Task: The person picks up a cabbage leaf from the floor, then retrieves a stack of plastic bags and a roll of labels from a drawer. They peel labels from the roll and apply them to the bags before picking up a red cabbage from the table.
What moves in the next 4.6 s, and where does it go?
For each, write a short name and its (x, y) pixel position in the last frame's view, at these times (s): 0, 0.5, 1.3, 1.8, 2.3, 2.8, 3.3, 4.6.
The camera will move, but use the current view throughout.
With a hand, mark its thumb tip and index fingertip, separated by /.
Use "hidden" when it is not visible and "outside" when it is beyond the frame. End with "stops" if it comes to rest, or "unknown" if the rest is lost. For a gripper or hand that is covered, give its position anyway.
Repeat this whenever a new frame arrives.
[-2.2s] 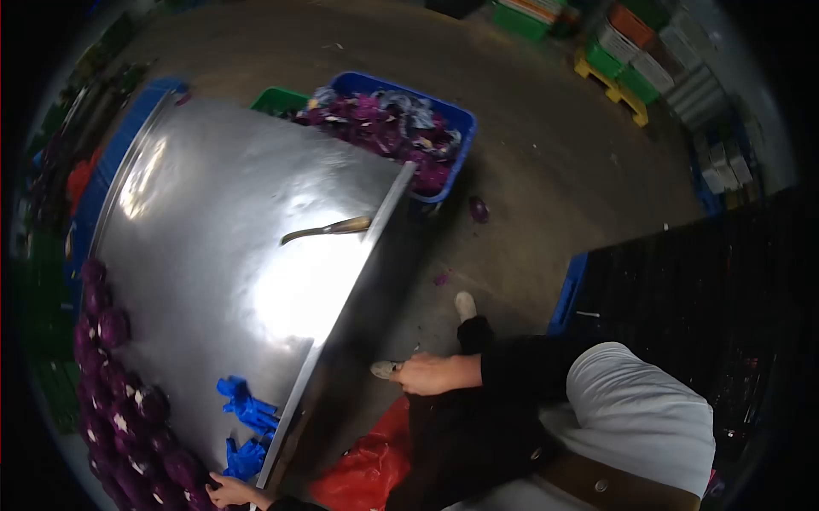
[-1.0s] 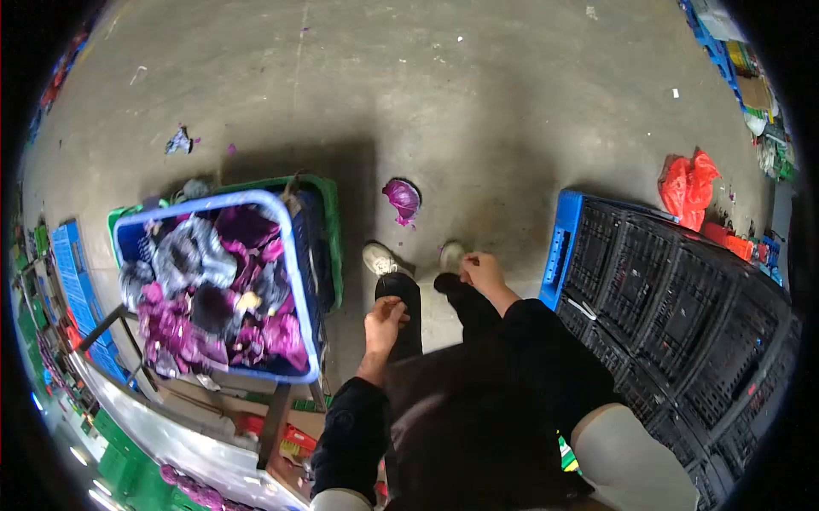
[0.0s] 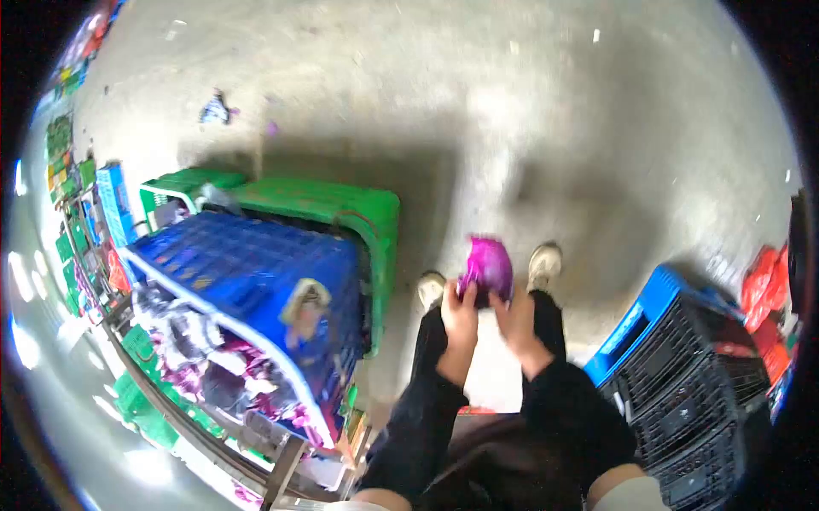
purple cabbage leaf: (488, 268) (194, 420) hidden hidden hidden hidden hidden hidden
wilted blue-grey cabbage leaf: (215, 110) (215, 110) (215, 110) (214, 114) (88, 222) hidden hidden hidden
left hand: (472, 286)/(466, 281) (212, 451)/(191, 454) (134, 117)/(139, 145) (130, 117)/(138, 131) (122, 144)/(139, 156) (77, 195)/(99, 196) (94, 239)/(99, 239) (184, 380)/(187, 380)
right hand: (491, 294)/(499, 287) (229, 424)/(231, 389) (143, 74)/(147, 75) (222, 101)/(224, 103) (79, 212)/(85, 217) (59, 173)/(69, 170) (74, 212)/(78, 205) (139, 339)/(142, 337)

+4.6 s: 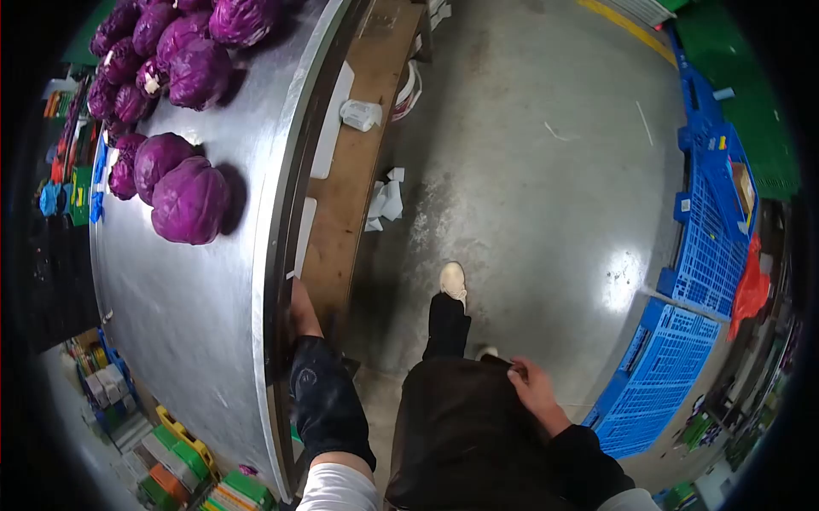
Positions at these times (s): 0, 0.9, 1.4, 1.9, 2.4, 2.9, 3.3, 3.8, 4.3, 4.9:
white foam box: (305, 236) (308, 250) (340, 270) (363, 282) (357, 273) stops
clear plastic tray: hidden hidden (342, 281) (389, 304) (397, 333) (445, 326) (429, 323) (486, 294) (407, 306) (390, 272)
wooden chopstick: hidden hidden (331, 265) (391, 286) (401, 318) (451, 309) (444, 311) (483, 292) (416, 292) (399, 278)
tied stack of plastic bags: hidden hidden (304, 286) (304, 286) (304, 286) (304, 286) (324, 254) (324, 259) (316, 287) (300, 322)
left hand: (292, 269)/(279, 274) (283, 279)/(270, 288) (377, 313)/(363, 308) (419, 337)/(408, 332) (342, 372)/(342, 359) (351, 301)/(339, 291) (326, 282)/(311, 277) (353, 301)/(339, 289) (307, 313)/(306, 312) (365, 364)/(362, 363)
right hand: (510, 374)/(516, 360) (531, 364)/(528, 358) (512, 351)/(507, 345) (415, 326)/(406, 312) (447, 346)/(439, 345) (496, 337)/(482, 332) (487, 342)/(471, 333) (511, 328)/(497, 320) (433, 349)/(410, 335) (367, 325)/(374, 315)

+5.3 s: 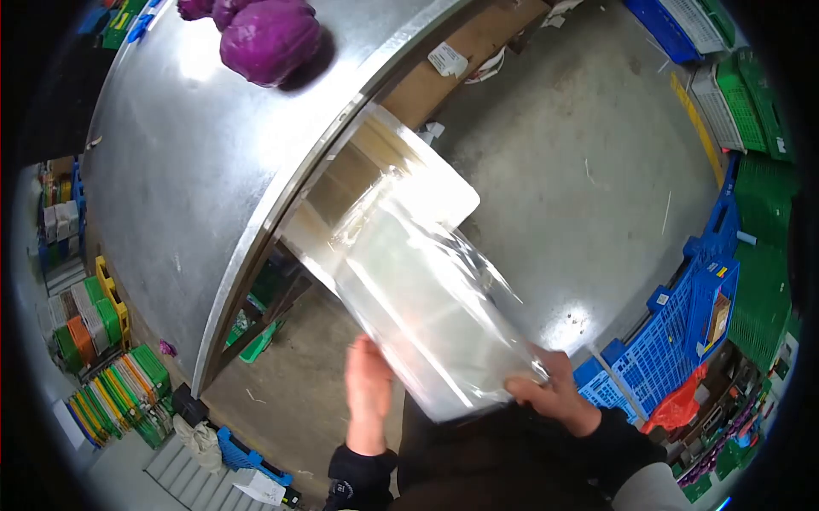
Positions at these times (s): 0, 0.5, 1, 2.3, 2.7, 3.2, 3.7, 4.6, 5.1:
white foam box: (371, 185) (371, 185) (371, 185) (371, 185) (371, 185) (371, 185) (371, 185) (371, 185) (382, 219)
tied stack of plastic bags: (429, 313) (472, 401) outside (125, 480) (156, 364) (163, 349) (156, 351) stops
clear plastic wrapper: (433, 310) (454, 353) (424, 398) (178, 366) (214, 313) (223, 303) (223, 306) (220, 305) (227, 300)
left hand: (358, 342)/(380, 326) (423, 394)/(414, 360) (385, 443)/(368, 393) (194, 395)/(177, 393) (229, 370)/(238, 356) (222, 344)/(240, 330) (222, 353)/(238, 336) (220, 351)/(230, 335) (234, 347)/(231, 327)
right hand: (508, 387)/(503, 346) (547, 389)/(538, 355) (540, 369)/(521, 357) (211, 357)/(214, 291) (245, 331)/(257, 292) (260, 252)/(278, 227) (260, 251)/(272, 251) (239, 283)/(264, 271) (404, 255)/(431, 255)

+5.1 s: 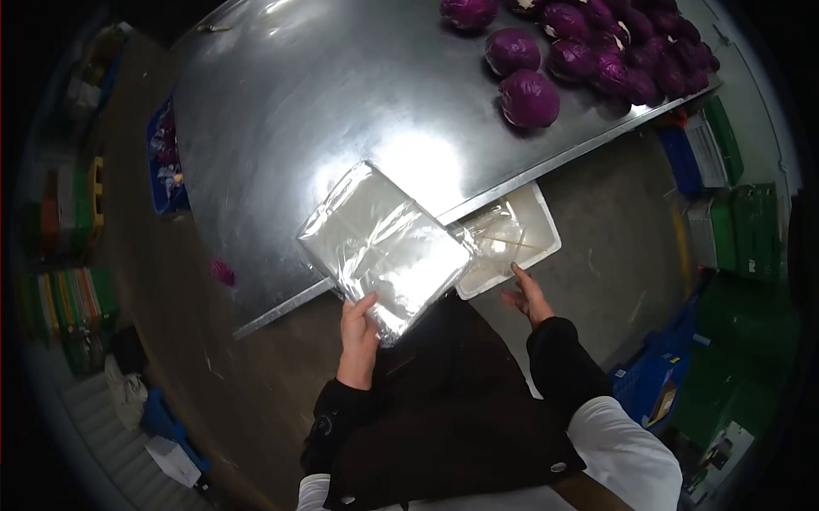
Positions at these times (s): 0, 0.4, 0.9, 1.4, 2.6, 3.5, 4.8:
white foam box: (508, 239) (500, 232) (505, 202) hidden hidden hidden hidden
tied stack of plastic bags: (384, 249) (384, 254) (423, 252) (538, 280) (714, 200) (735, 148) (717, 78)
clear plastic wrapper: (384, 249) (384, 254) (423, 252) (538, 280) (714, 200) (735, 148) (717, 78)
left hand: (373, 294)/(366, 276) (370, 307)/(366, 285) (402, 308)/(395, 281) (476, 320)/(477, 297) (702, 194)/(699, 186) (733, 123)/(727, 124) (715, 76)/(708, 67)
right hand: (513, 268)/(517, 276) (498, 264)/(522, 249) (498, 234)/(499, 223) (613, 253)/(608, 238) (727, 184)/(725, 180) (742, 157)/(737, 163) (727, 100)/(726, 93)

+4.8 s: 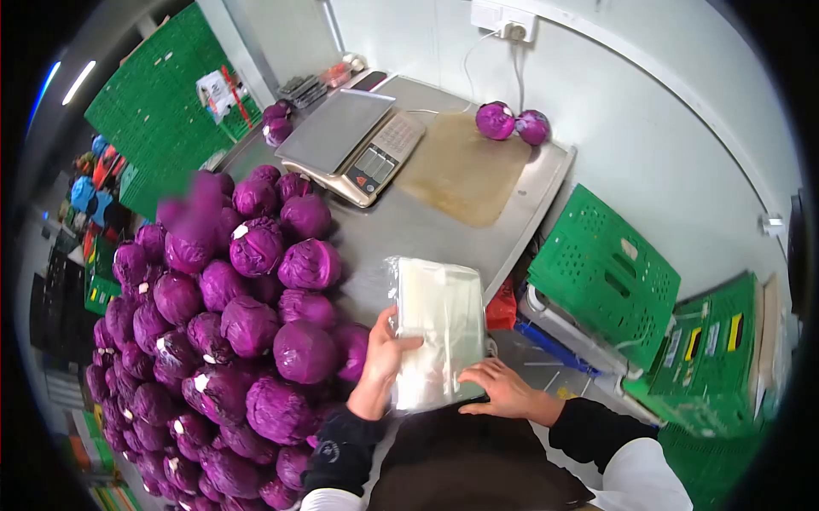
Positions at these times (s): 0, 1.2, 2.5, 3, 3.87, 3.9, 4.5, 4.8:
tied stack of plastic bags: (438, 332) (486, 279) (470, 277) (471, 274) (448, 267) (447, 266) (450, 276) (457, 275)
clear plastic wrapper: (438, 332) (482, 261) (463, 257) (466, 248) (456, 259) (457, 258) (468, 268) (475, 268)
left hand: (420, 341)/(408, 310) (456, 257)/(456, 257) (432, 228)/(429, 228) (442, 230)/(436, 233) (499, 295)/(492, 288) (499, 296)/(491, 288) (491, 274)/(475, 251) (495, 271)/(477, 247)
right hand: (467, 405)/(463, 381) (471, 232)/(467, 232) (444, 211)/(442, 213) (452, 208)/(442, 217) (511, 256)/(514, 257) (511, 252)/(515, 254) (523, 234)/(529, 250) (520, 240)/(522, 247)

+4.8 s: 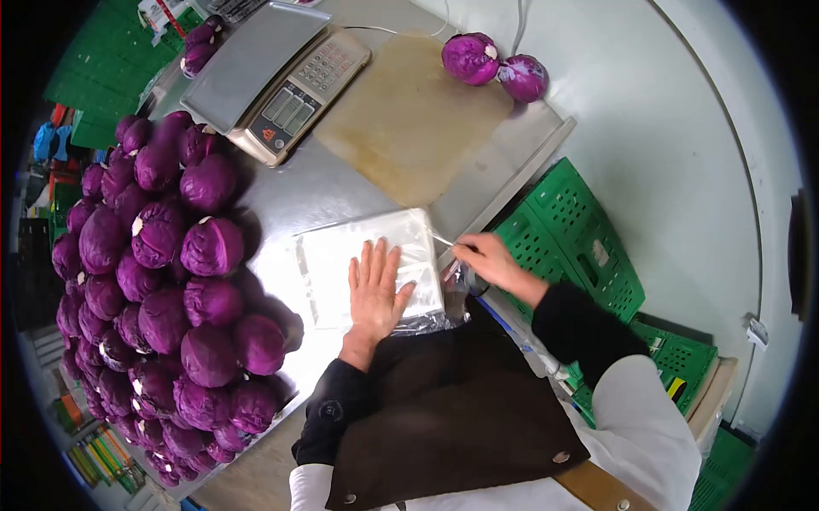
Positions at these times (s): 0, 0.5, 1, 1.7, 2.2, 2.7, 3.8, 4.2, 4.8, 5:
tied stack of plastic bags: (371, 268) (373, 268) (374, 268) (330, 253) (362, 225) (362, 225) (362, 225) (362, 225) (353, 219) (355, 222)
clear plastic wrapper: (386, 276) (390, 272) (377, 276) (185, 327) (231, 356) (413, 386) hidden hidden hidden hidden
right hand: (454, 249)/(457, 251) (463, 223)/(469, 232) (436, 259)/(444, 263) (408, 217)/(397, 213) (364, 276)/(351, 224) (415, 373)/(395, 365) (405, 399)/(404, 391) (407, 374)/(406, 364) (371, 224)/(366, 216) (362, 236)/(372, 239)

